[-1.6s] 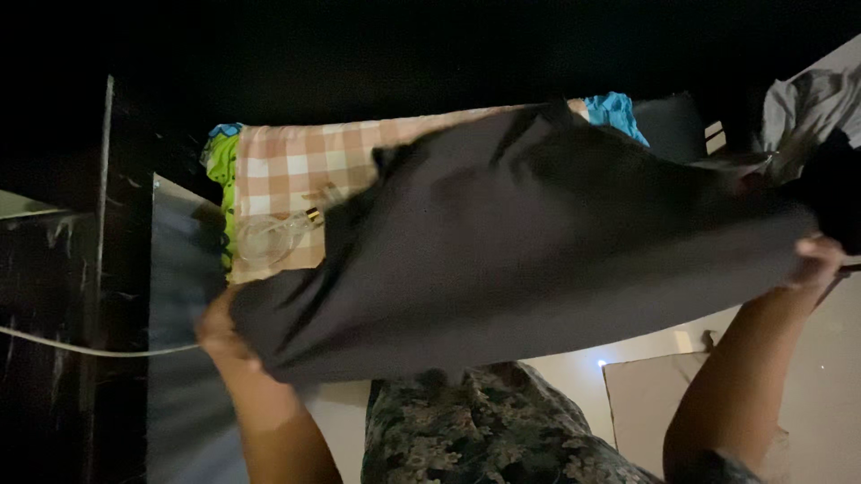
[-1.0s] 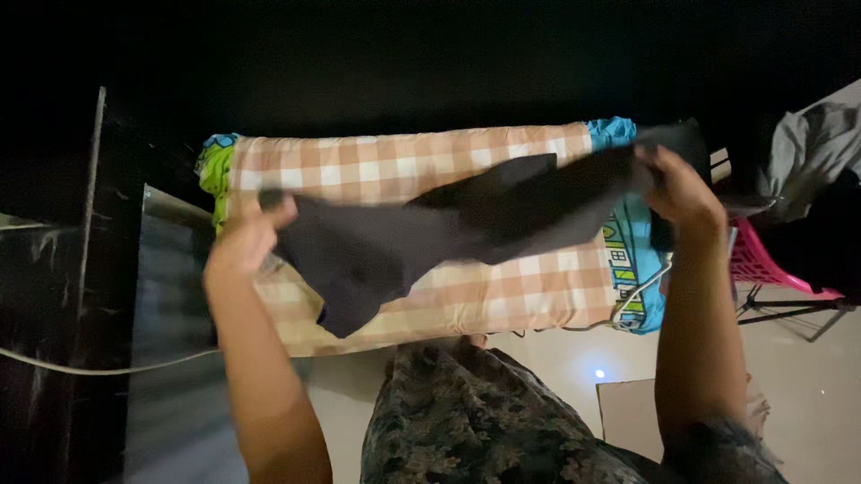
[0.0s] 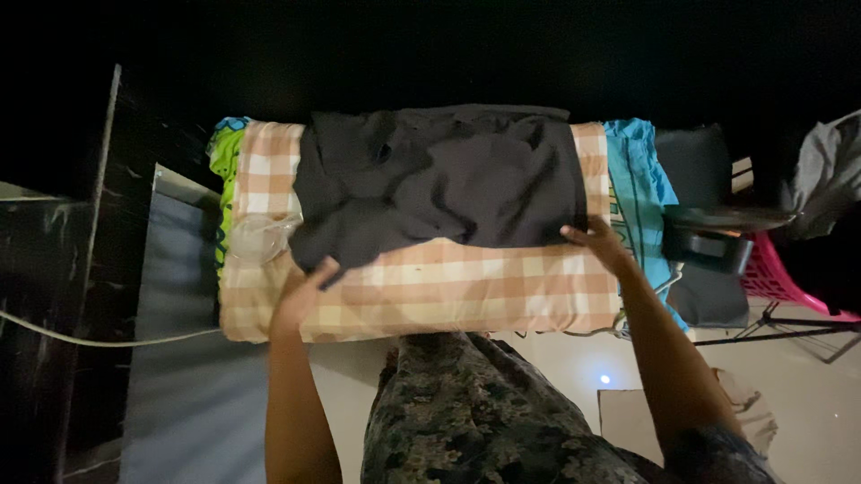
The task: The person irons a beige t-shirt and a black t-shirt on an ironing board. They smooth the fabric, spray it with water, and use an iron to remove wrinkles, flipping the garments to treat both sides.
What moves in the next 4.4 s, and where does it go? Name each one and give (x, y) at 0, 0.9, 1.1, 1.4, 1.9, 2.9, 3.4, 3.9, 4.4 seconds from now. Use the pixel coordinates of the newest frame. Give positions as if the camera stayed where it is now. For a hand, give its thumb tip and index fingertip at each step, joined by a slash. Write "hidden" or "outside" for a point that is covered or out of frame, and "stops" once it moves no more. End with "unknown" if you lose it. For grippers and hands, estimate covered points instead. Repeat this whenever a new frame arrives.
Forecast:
black t-shirt: (437, 186) (425, 218) (426, 208) (449, 223) (472, 71) (470, 202) (474, 205) (465, 211) (461, 219)
clear spray bottle: (268, 237) (268, 237) (268, 237) (268, 237) (268, 237) (268, 237) (289, 208) (262, 225) (262, 225)
left hand: (330, 263)/(321, 260) (316, 275)/(313, 271) (303, 263)/(304, 265) (316, 277)/(307, 271) (239, 74)/(248, 58) (330, 279)/(320, 280) (304, 229)/(272, 211) (326, 228)/(302, 225) (329, 148)/(294, 137)
right hand: (565, 231)/(566, 221) (542, 262)/(549, 256) (572, 254)/(565, 252) (601, 259)/(583, 255) (689, 61)/(674, 66) (602, 266)/(625, 263) (609, 270)/(631, 271) (608, 259)/(627, 263) (590, 158)/(586, 138)

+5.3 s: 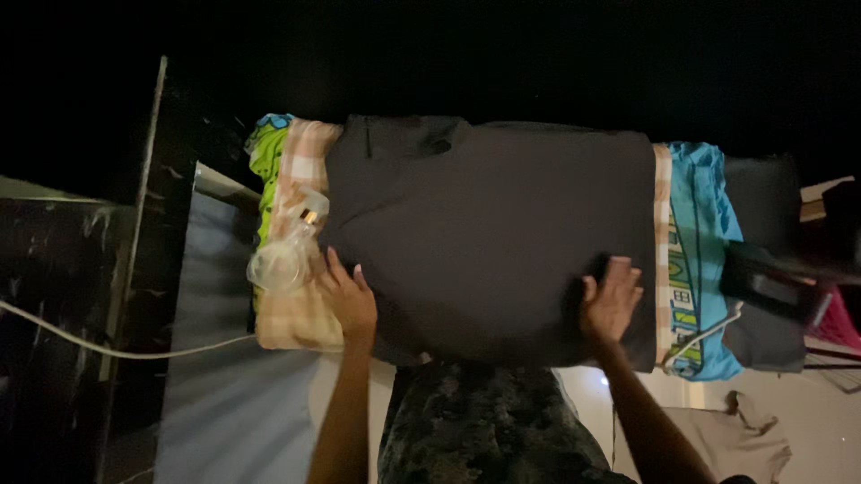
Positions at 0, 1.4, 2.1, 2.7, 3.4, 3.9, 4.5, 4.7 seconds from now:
clear spray bottle: (289, 251) (475, 345) (500, 402) (365, 331) (308, 274) (296, 314) stops
clothes iron: (783, 280) (783, 280) (814, 267) (537, 292) (639, 287) (586, 303) (492, 361) (479, 309)
left hand: (359, 264)/(327, 253) (492, 283)/(485, 268) (501, 334)/(497, 326) (395, 277)/(371, 264) (350, 238)/(316, 213) (362, 292)/(337, 291) (366, 312)/(359, 315) (376, 313)/(365, 314)
right hand: (589, 277)/(619, 258) (618, 352)/(616, 340) (768, 251)/(770, 255) (518, 256)/(543, 260) (634, 251)/(652, 260) (569, 273)/(596, 289) (475, 345)/(493, 308) (465, 273)/(503, 272)

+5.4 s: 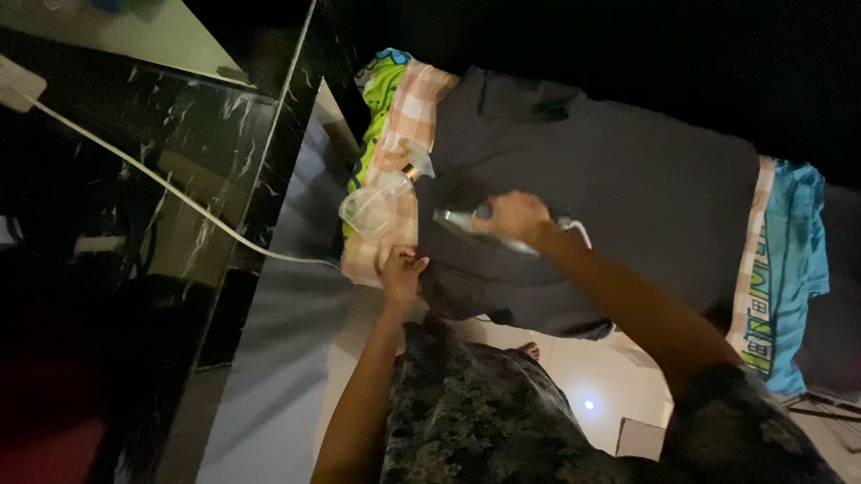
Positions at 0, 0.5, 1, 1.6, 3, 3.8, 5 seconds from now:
black t-shirt: (581, 208) (581, 208) (581, 208) (545, 196) (533, 201) (519, 202) (536, 233)
clothes iron: (487, 225) (661, 231) (551, 274) (670, 249) (712, 235) (826, 263) (828, 270)
left hand: (426, 258)/(412, 256) (427, 261)/(413, 257) (407, 263)/(385, 249) (563, 314)/(566, 306) (523, 297)/(514, 298) (382, 242)/(364, 242) (379, 281)/(363, 282)
right hand: (472, 225)/(506, 220) (659, 219)/(663, 212) (539, 276)/(572, 287) (667, 225)/(682, 241) (719, 206)/(732, 210) (854, 287)/(827, 283) (654, 381)/(660, 380)

